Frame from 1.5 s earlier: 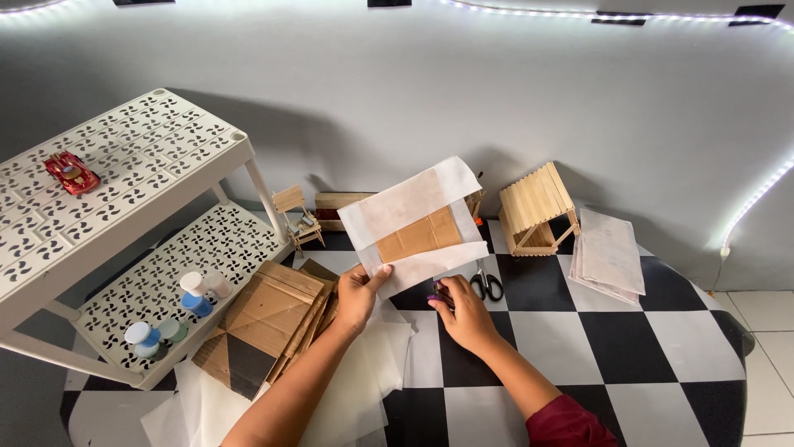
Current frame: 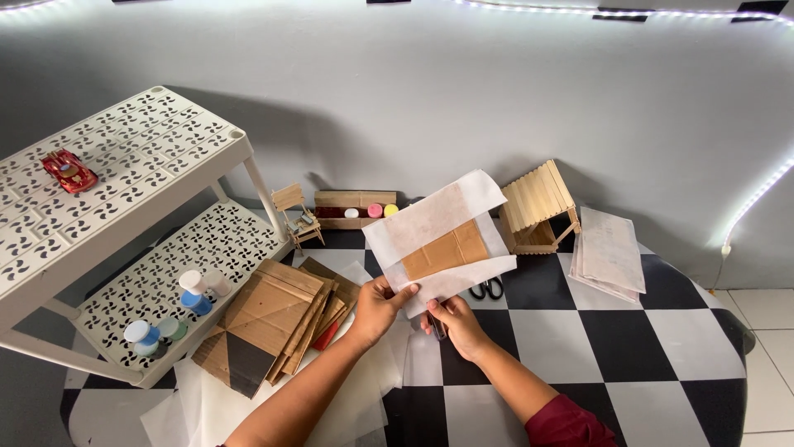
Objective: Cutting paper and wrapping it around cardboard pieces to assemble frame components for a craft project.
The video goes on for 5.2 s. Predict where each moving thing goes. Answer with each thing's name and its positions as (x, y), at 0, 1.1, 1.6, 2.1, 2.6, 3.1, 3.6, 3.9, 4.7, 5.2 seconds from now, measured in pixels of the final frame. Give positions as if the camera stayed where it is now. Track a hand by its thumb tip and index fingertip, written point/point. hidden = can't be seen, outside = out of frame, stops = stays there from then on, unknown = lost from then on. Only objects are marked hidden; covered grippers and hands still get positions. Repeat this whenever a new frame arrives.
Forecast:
cardboard piece with white paper wrap: (443, 248) (414, 320) (399, 326) stops
purple stapler: (435, 323) (469, 276) (437, 286) (425, 294) (377, 300) (378, 293) (380, 292) (379, 293) (388, 284) (382, 283)
left hand: (419, 285)/(415, 285) (405, 296)/(408, 264) (421, 295)/(422, 287) (408, 335)/(422, 300) (377, 286)/(391, 274) (382, 288)/(389, 278) (383, 288)/(390, 280) (382, 288)/(389, 281) (370, 281)/(383, 272) (377, 284)/(384, 279)
right hand: (425, 299)/(427, 310) (450, 283)/(468, 257) (432, 287)/(426, 277) (440, 257)/(426, 255) (372, 287)/(357, 287) (374, 280)/(363, 285) (376, 280)/(362, 279) (376, 279)/(361, 276) (383, 269)/(366, 278) (388, 261)/(380, 251)

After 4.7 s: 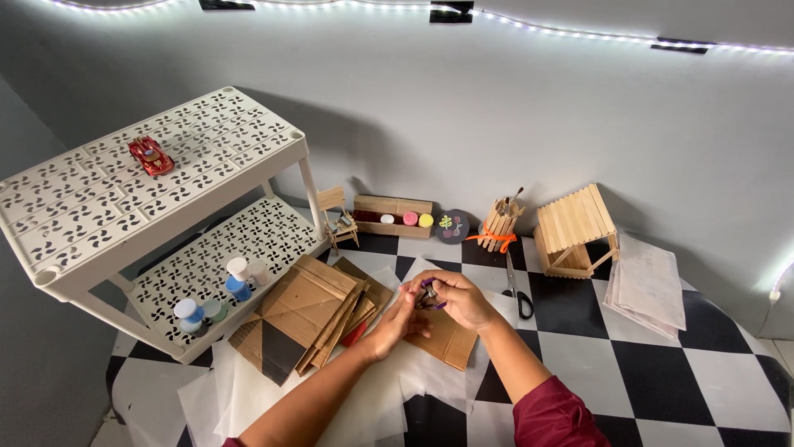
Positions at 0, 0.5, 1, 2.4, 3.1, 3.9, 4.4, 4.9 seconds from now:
purple stapler: (428, 294) (423, 293) (412, 297) (413, 318) (412, 334) (395, 309) (358, 293) (370, 283)
left hand: (409, 290)/(420, 282) (416, 293)/(422, 289) (406, 295)/(413, 294) (407, 288)/(421, 279) (415, 285)/(433, 295) (369, 271)/(395, 273) (308, 267)/(332, 254) (340, 259)/(358, 248)
right hand: (426, 279)/(409, 286) (430, 272)/(422, 261) (416, 300)/(424, 309) (408, 297)/(419, 313) (407, 301)/(408, 312) (412, 316)/(422, 324) (394, 316)/(397, 328) (399, 303)/(400, 320)

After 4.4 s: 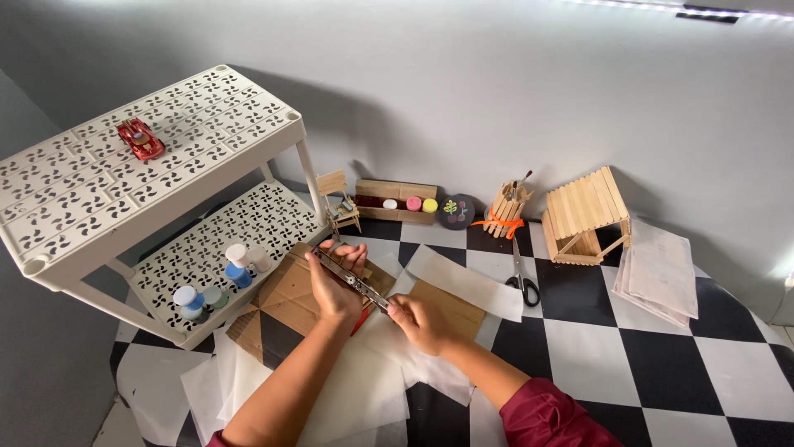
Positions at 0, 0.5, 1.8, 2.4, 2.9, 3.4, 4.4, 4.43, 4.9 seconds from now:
purple stapler: (356, 283) (368, 272) (436, 327) (388, 305) (383, 304) (387, 303) (394, 309) stops
left hand: (304, 256)/(330, 243) (337, 248)/(356, 237) (435, 311)/(424, 272) (382, 272)/(397, 265) (368, 257)/(383, 274) (375, 272)/(385, 268) (386, 291)/(383, 253) (386, 291)/(381, 253) (394, 294)/(380, 255)
right hand: (393, 307)/(397, 319) (398, 294)/(399, 310) (426, 267)/(432, 266) (403, 292)/(395, 287) (406, 298)/(399, 290) (408, 299)/(400, 291) (377, 239)/(373, 237) (374, 235)/(369, 232) (355, 216)/(341, 210)

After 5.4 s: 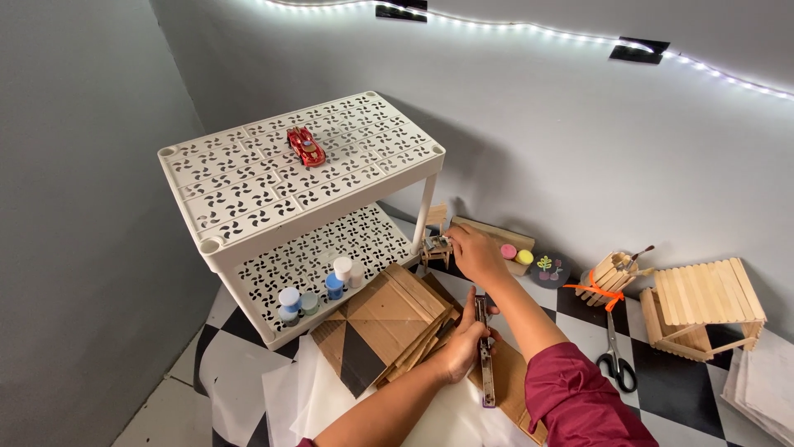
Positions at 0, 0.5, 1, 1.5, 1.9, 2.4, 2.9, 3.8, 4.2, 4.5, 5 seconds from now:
purple stapler: (485, 350) (509, 354) (530, 361) (534, 363) (531, 363) (530, 364) (532, 368) (536, 359) (546, 339) (543, 329) (549, 330)
strip of staples: (444, 237) (502, 301) (500, 320) (500, 323) hidden hidden hidden hidden hidden hidden hidden
left hand: (483, 331)/(472, 288) (497, 344)/(481, 289) (506, 353)/(490, 294) (505, 353)/(491, 295) (501, 349)/(486, 294) (500, 352)/(487, 299) (501, 342)/(494, 304) (494, 319)/(494, 301) (502, 315)/(507, 305) (515, 334)/(511, 308) (517, 333)/(509, 305)
right hand: (457, 239)/(446, 235) (507, 298)/(501, 294) (507, 321)/(496, 319) (506, 324)/(494, 307) (512, 325)/(497, 323) (517, 340)/(505, 343) (527, 316)/(509, 312) (482, 384)/(469, 335) (500, 323)/(516, 279) (494, 321)/(493, 302) (491, 324)/(493, 296)

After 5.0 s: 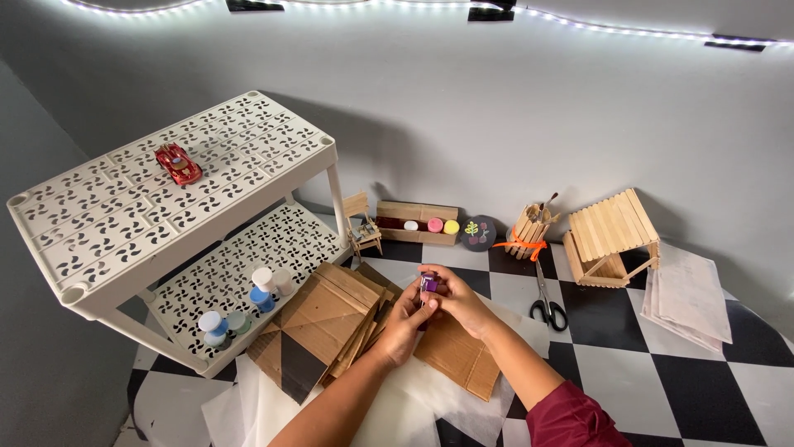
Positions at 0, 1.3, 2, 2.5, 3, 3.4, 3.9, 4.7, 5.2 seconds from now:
cardboard piece with white paper wrap: (458, 355) (468, 353) (477, 357) (498, 410) (472, 276) (454, 279) (469, 293) (468, 275) (466, 287)
purple stapler: (428, 293) (576, 314) (585, 312) (595, 309) stops
left hand: (440, 298)/(433, 273) (451, 338)/(454, 326) (443, 322)/(449, 323) (456, 344)/(467, 342) (403, 280)/(405, 278) (391, 280)/(391, 264) (405, 283)/(413, 270) (415, 283)/(416, 272) (417, 286)/(419, 272)
right hand: (418, 295)/(418, 268) (504, 298)/(499, 297) (498, 314)/(505, 312) (474, 328)/(469, 318) (543, 268)/(536, 264) (519, 279)/(508, 277) (482, 312)/(485, 309) (514, 287)/(521, 288) (486, 298)/(493, 302)

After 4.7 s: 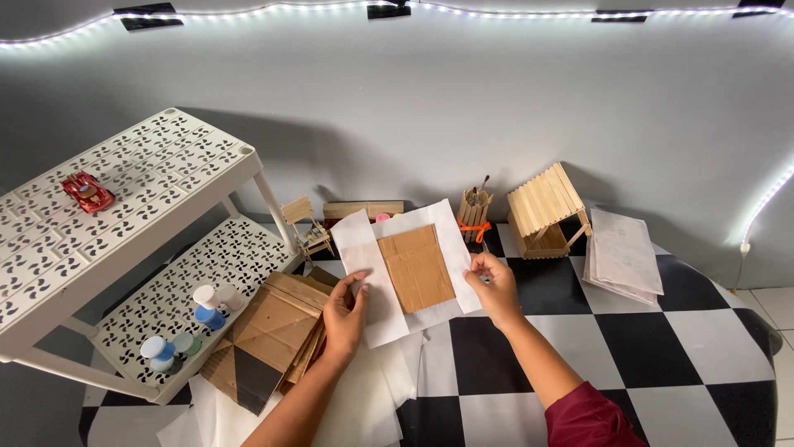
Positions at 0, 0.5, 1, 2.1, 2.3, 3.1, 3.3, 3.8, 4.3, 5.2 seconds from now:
cardboard piece with white paper wrap: (411, 269) (410, 282) (412, 294) (415, 265) (412, 259) (407, 256) (401, 251) (377, 241) (379, 243) (416, 266)
purple stapler: (494, 291) (494, 291) (494, 291) (494, 291) (494, 291) (494, 291) (494, 291) (459, 294) (411, 322) (413, 342)
left hand: (367, 284)/(367, 273) (371, 287)/(371, 272) (374, 289)/(375, 274) (403, 308)/(403, 303) (392, 299)/(389, 301) (378, 284)/(377, 295) (374, 283)/(373, 295) (371, 281)/(360, 280) (375, 285)/(364, 282) (409, 313)/(399, 302)
right hand: (467, 274)/(473, 274) (439, 289)/(446, 291) (452, 293)/(447, 252) (428, 298)/(429, 294) (437, 288)/(441, 290) (453, 275)/(456, 286) (463, 268)/(460, 273) (475, 299)/(474, 282) (413, 336)/(413, 299) (403, 330)/(409, 340)

